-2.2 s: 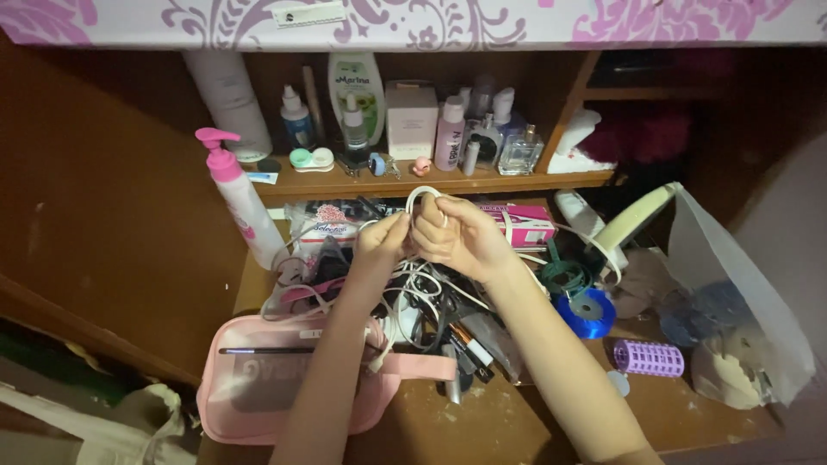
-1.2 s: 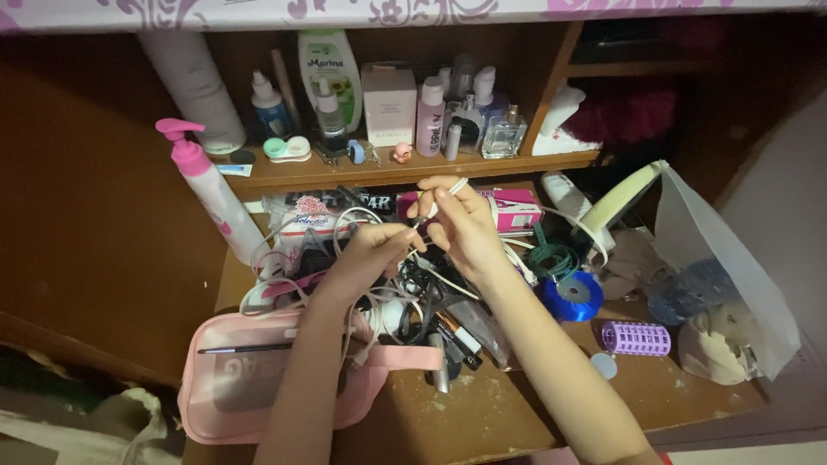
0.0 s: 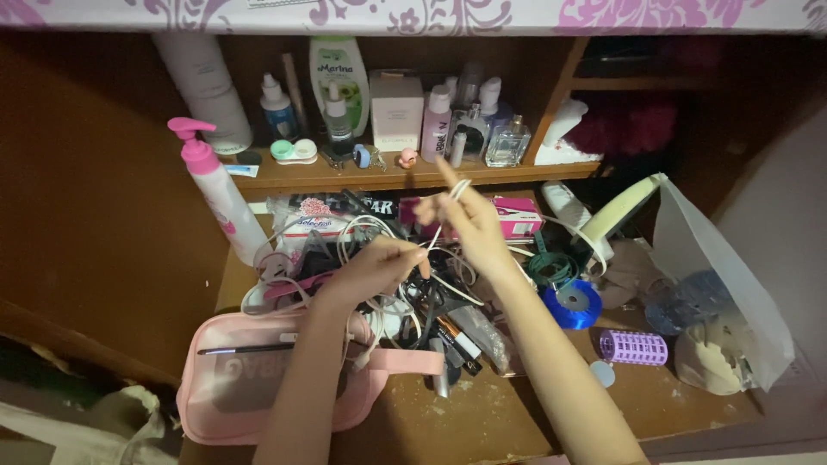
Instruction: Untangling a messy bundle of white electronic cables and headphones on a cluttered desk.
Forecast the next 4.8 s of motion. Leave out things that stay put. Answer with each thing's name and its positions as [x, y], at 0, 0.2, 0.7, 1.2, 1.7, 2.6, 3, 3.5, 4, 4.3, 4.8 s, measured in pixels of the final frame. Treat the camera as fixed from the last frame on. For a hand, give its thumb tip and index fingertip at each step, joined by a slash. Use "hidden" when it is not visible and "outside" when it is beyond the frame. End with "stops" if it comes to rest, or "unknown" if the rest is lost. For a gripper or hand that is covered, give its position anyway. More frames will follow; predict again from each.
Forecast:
white charging cable: [445, 217] [441, 219] [451, 215] [421, 237] [422, 240] [442, 209] [426, 216] [412, 227] [418, 225] [398, 232] [395, 243]
left hand: [427, 248]/[414, 283] [416, 250]/[420, 271] [421, 262]/[425, 276] [413, 240]/[414, 256] [413, 235]/[413, 253] [420, 233]/[420, 261] [410, 241]/[405, 260] [398, 238]/[392, 248] [393, 253]/[405, 228] [380, 219]/[384, 211] [387, 220]/[387, 216]
right hand: [444, 196]/[438, 159] [433, 207]/[415, 176] [466, 183]/[439, 169] [421, 237]/[431, 267] [438, 234]/[454, 273] [446, 193]/[435, 154] [416, 223]/[402, 179] [403, 236]/[386, 208] [414, 232]/[426, 238] [411, 247]/[434, 269] [400, 265]/[433, 291]

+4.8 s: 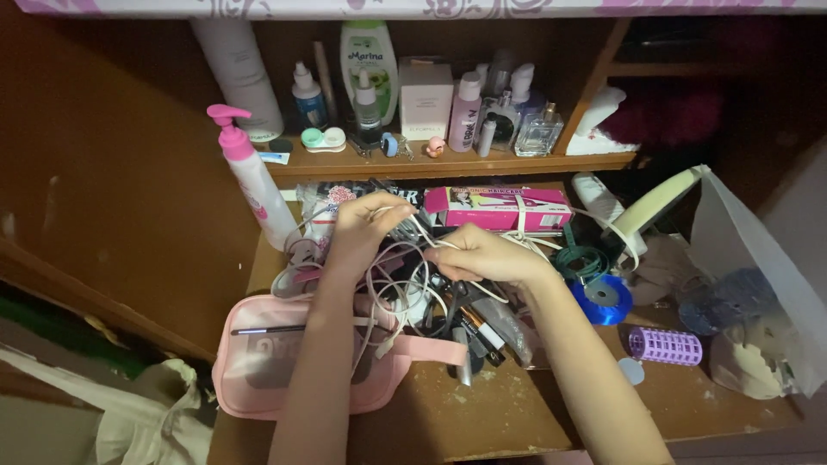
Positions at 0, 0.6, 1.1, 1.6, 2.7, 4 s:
white charging cable: [421, 232] [472, 211] [468, 199] [455, 216] [492, 190] [466, 210]
left hand: [413, 209]/[414, 206] [442, 217]/[430, 249] [436, 226]/[449, 247] [429, 224]/[436, 242] [444, 234]/[453, 246] [378, 189]/[416, 222]
right hand: [425, 255]/[459, 281] [491, 193]/[453, 178] [462, 197]/[443, 164] [441, 236]/[452, 250] [497, 180]/[490, 202] [449, 224]/[483, 243]

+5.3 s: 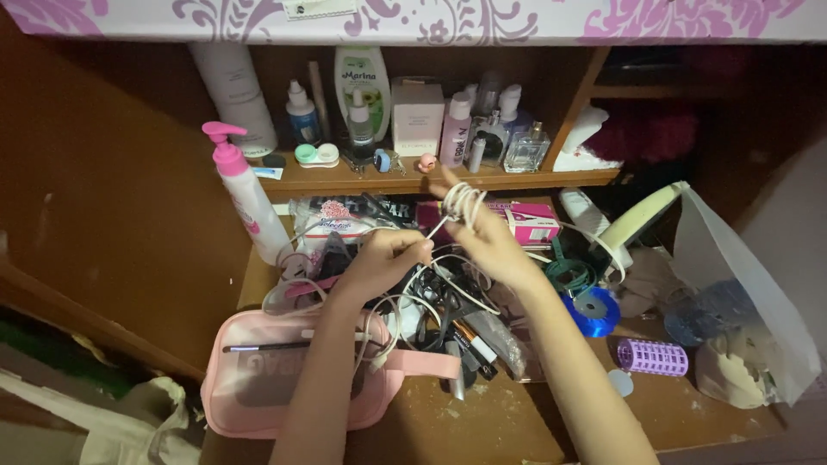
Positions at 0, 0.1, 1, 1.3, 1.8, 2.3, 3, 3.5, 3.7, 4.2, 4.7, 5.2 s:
white charging cable: [460, 207] [453, 210] [449, 231] [449, 232] [449, 228] [445, 232] [410, 218] [425, 229] [429, 229] [415, 218] stops
left hand: [431, 245]/[426, 267] [433, 247]/[420, 266] [387, 208]/[402, 223] [417, 219]/[428, 206] [435, 229]/[445, 195] [434, 227]/[443, 217] [393, 213]/[401, 208] [412, 218]/[423, 215] [420, 220]/[422, 210] [405, 214]/[402, 207] [409, 214]/[400, 205] [400, 210]/[406, 206]
right hand: [446, 225]/[431, 189] [433, 230]/[425, 210] [441, 231]/[467, 264] [442, 219]/[472, 257] [467, 208]/[476, 248] [447, 211]/[444, 249] [439, 215]/[433, 198] [436, 220]/[432, 210] [442, 213]/[440, 207] [411, 238]/[415, 204] [423, 249]/[425, 201] [445, 246]/[437, 212]

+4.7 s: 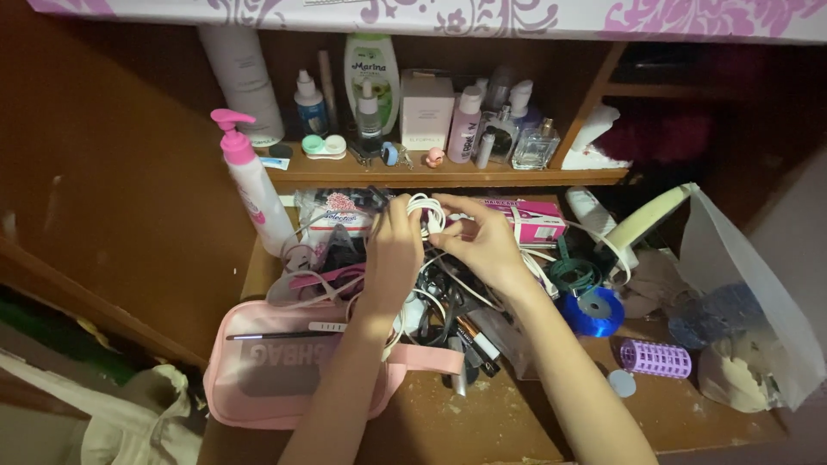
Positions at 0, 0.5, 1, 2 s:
left hand: [421, 209]/[412, 200] [411, 206]/[417, 201] [404, 202]/[423, 204] [421, 208]/[438, 203]
right hand: [433, 245]/[437, 197] [457, 243]/[449, 208] [451, 231]/[441, 216] [440, 219]/[438, 227]

